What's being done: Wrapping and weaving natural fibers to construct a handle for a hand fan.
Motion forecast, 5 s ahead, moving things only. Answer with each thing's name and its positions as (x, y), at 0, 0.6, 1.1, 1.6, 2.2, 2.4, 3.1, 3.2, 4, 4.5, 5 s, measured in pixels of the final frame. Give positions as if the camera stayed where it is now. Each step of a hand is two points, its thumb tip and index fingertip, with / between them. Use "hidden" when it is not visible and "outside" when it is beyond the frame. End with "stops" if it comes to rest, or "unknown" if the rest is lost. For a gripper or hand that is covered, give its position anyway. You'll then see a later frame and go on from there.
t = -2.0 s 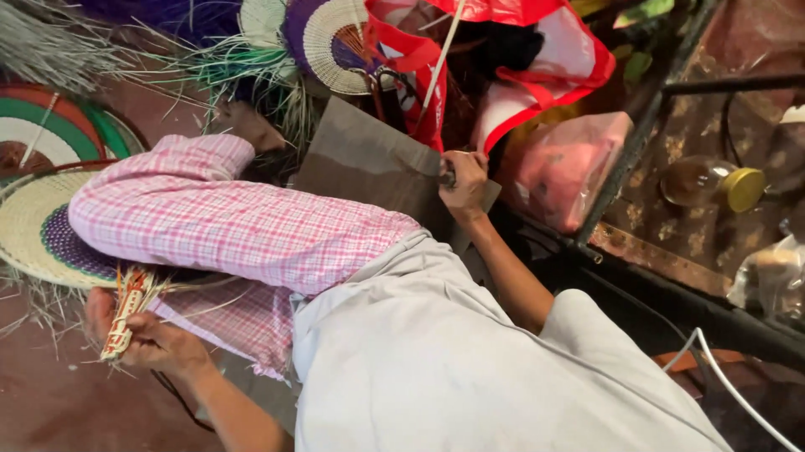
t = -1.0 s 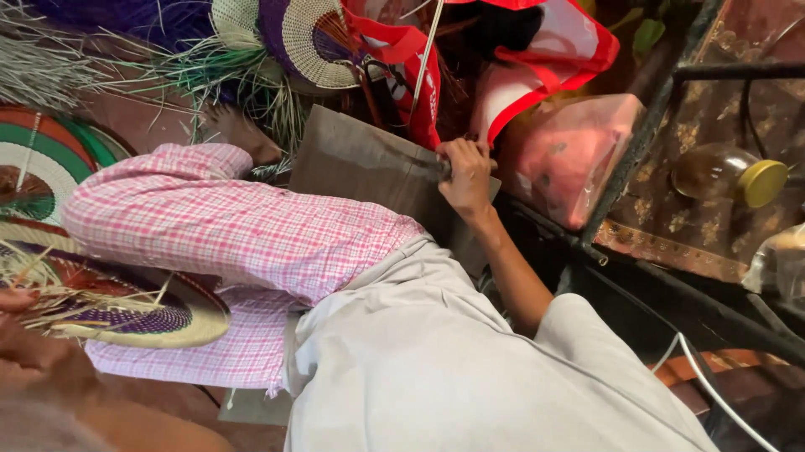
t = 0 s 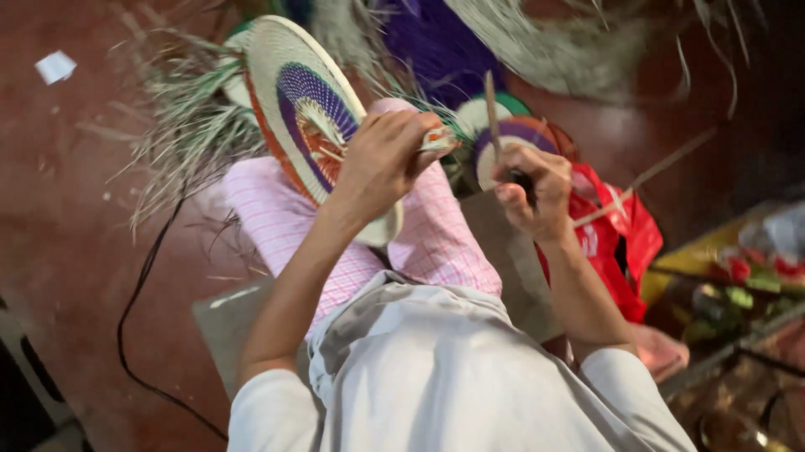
woven hand fan with purple ring and unfinished handle: (323, 136) (165, 204) (117, 212) (130, 236) (131, 292) (167, 302) (148, 276) (144, 265) (142, 242) (118, 247) (154, 237)
curved sickle knife with dark handle: (498, 151) (374, 142) (325, 167) (339, 185) outside outside (334, 131) (311, 136) (286, 202) (308, 211) (369, 59)
left hand: (446, 154)/(445, 123) (345, 153)/(332, 136) (316, 175)/(301, 169) (302, 214)/(304, 191) (190, 269)/(187, 255) (183, 233)/(166, 213) (194, 170)/(199, 165) (202, 179)/(194, 146) (305, 218)/(295, 199) (310, 232)/(301, 212) (343, 264)/(336, 250)
right hand: (503, 194)/(493, 180) (395, 190)/(415, 172) (342, 206)/(380, 173) (364, 212)/(390, 160) outside (534, 8)/(534, 43) (359, 172)/(388, 151) (337, 189)/(367, 157) (313, 236)/(356, 177) (334, 236)/(366, 179) (417, 102)/(439, 99)

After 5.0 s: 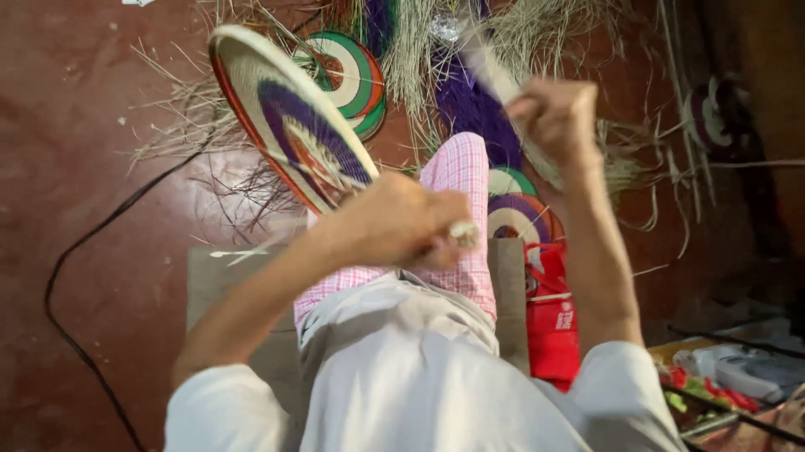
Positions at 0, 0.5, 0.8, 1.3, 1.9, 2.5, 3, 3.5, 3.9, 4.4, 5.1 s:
woven hand fan with purple ring and unfinished handle: (302, 141) (274, 139) (271, 133) (283, 131) (324, 166) (291, 154) (296, 160) (350, 182) (344, 182) (340, 186) (320, 178)
curved sickle knife with dark handle: (501, 85) (463, 193) (437, 193) (437, 208) (514, 110) (432, 158) (437, 166) (444, 180) (436, 176) (432, 175) (490, 113)
left hand: (449, 224)/(444, 211) (463, 192)/(445, 172) (453, 201)/(441, 177) (455, 213)/(440, 189) (426, 236)/(421, 217) (409, 159)/(409, 140) (416, 169)/(418, 149) (443, 164)/(456, 153) (429, 171)/(460, 161) (420, 180)/(445, 181) (412, 180)/(402, 190)
right hand: (526, 130)/(539, 135) (487, 217)/(493, 187) (463, 218)/(479, 184) (463, 229)/(477, 196) (507, 152)/(507, 154) (463, 182)/(480, 177) (465, 181)/(483, 185) (475, 207)/(494, 184) (459, 199)/(495, 176) (456, 198)/(495, 171) (506, 157)/(514, 154)

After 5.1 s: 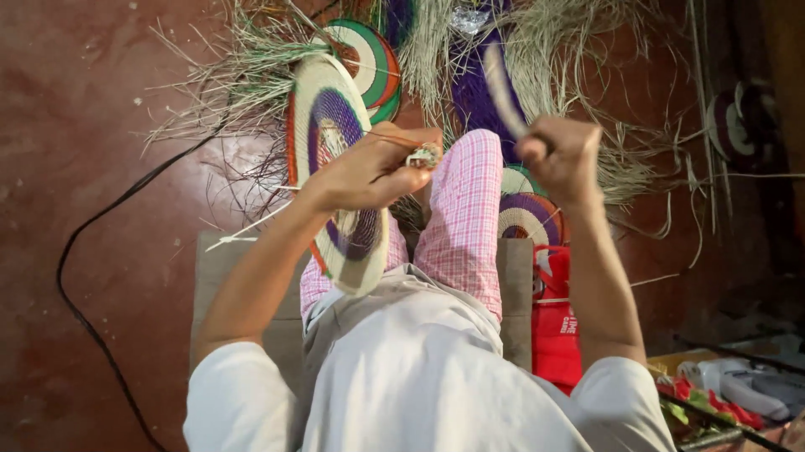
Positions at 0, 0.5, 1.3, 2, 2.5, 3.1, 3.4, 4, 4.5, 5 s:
woven hand fan with purple ring and unfinished handle: (337, 173) (328, 140) (319, 121) (315, 140) (384, 170) (416, 224) (428, 219) (520, 218) (469, 201) (407, 190)
curved sickle knife with dark handle: (511, 116) (436, 181) (513, 96) (573, 136) (480, 125) (514, 125) (521, 121) (622, 135) (721, 150) (717, 210)
left hand: (430, 180)/(419, 189) (427, 186)/(437, 177) (423, 216)/(435, 190) (424, 124)/(432, 112) (443, 132)/(448, 74) (458, 151)/(463, 101) (470, 149)/(471, 95) (531, 166)/(540, 118) (513, 139)/(505, 111) (459, 97)/(465, 74)
right hand: (525, 161)/(532, 158) (456, 206)/(484, 180) (517, 130)/(531, 149) (526, 129)/(541, 151) (477, 155)/(506, 169) (473, 149)/(476, 129) (472, 150)/(483, 131) (568, 169)/(571, 165) (613, 179)/(602, 166) (734, 216)/(741, 176)

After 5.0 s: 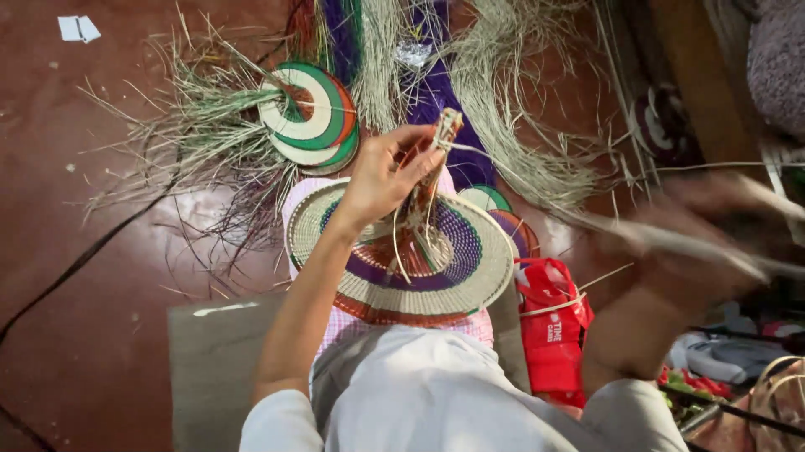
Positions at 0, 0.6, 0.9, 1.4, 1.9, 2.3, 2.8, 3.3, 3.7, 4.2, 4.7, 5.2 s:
woven hand fan with purple ring and unfinished handle: (405, 249) (430, 268) (442, 266) (448, 266) (448, 267) (444, 269) (442, 265) (434, 262) (422, 259) (430, 271) (433, 271) (463, 266)
curved sickle knife with dark handle: (692, 245) (525, 164) (533, 167) (533, 192) (622, 168) (599, 173) (627, 164) (664, 175) (678, 176) (670, 169) (714, 191) (584, 199)
left hand: (443, 158)/(443, 134) (469, 170)/(469, 158) (480, 167)/(474, 157) (485, 186)/(489, 163) (511, 213)/(499, 174) (503, 209)/(491, 173) (507, 215)/(493, 183) (499, 196)/(505, 151) (489, 185)/(488, 137) (479, 194)/(495, 147) (489, 179)/(502, 157) (502, 174)/(522, 161)
right hand: (707, 251)/(705, 214) (465, 191)/(479, 180) (478, 186)/(492, 184) (495, 201)/(507, 197) (551, 172)/(561, 171) (572, 148)/(576, 155) (592, 139)/(602, 151) (641, 150)/(644, 159) (635, 174)/(641, 174) (600, 183)/(617, 197) (687, 181)/(694, 183) (543, 198)/(547, 183)

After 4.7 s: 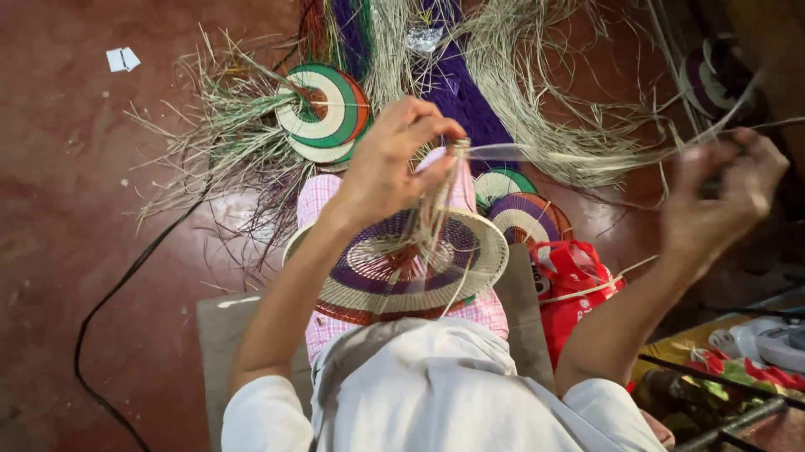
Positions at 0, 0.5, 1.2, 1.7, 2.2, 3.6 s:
woven hand fan with purple ring and unfinished handle: (399, 260) (426, 254) (426, 258) (428, 257) (429, 263) (455, 250)
curved sickle knife with dark handle: (723, 157) (557, 177) (534, 141) (530, 148) (542, 139) (567, 137)
left hand: (452, 162)/(463, 139) (464, 156)/(483, 141) (464, 175)/(471, 150) (461, 176)/(467, 135) (451, 181)/(444, 151) (468, 175)/(463, 147)
right hand: (690, 148)/(701, 149) (510, 178)/(517, 162) (481, 166)/(490, 154) (486, 178)/(493, 176) (489, 174)/(497, 174) (509, 177)/(512, 166)

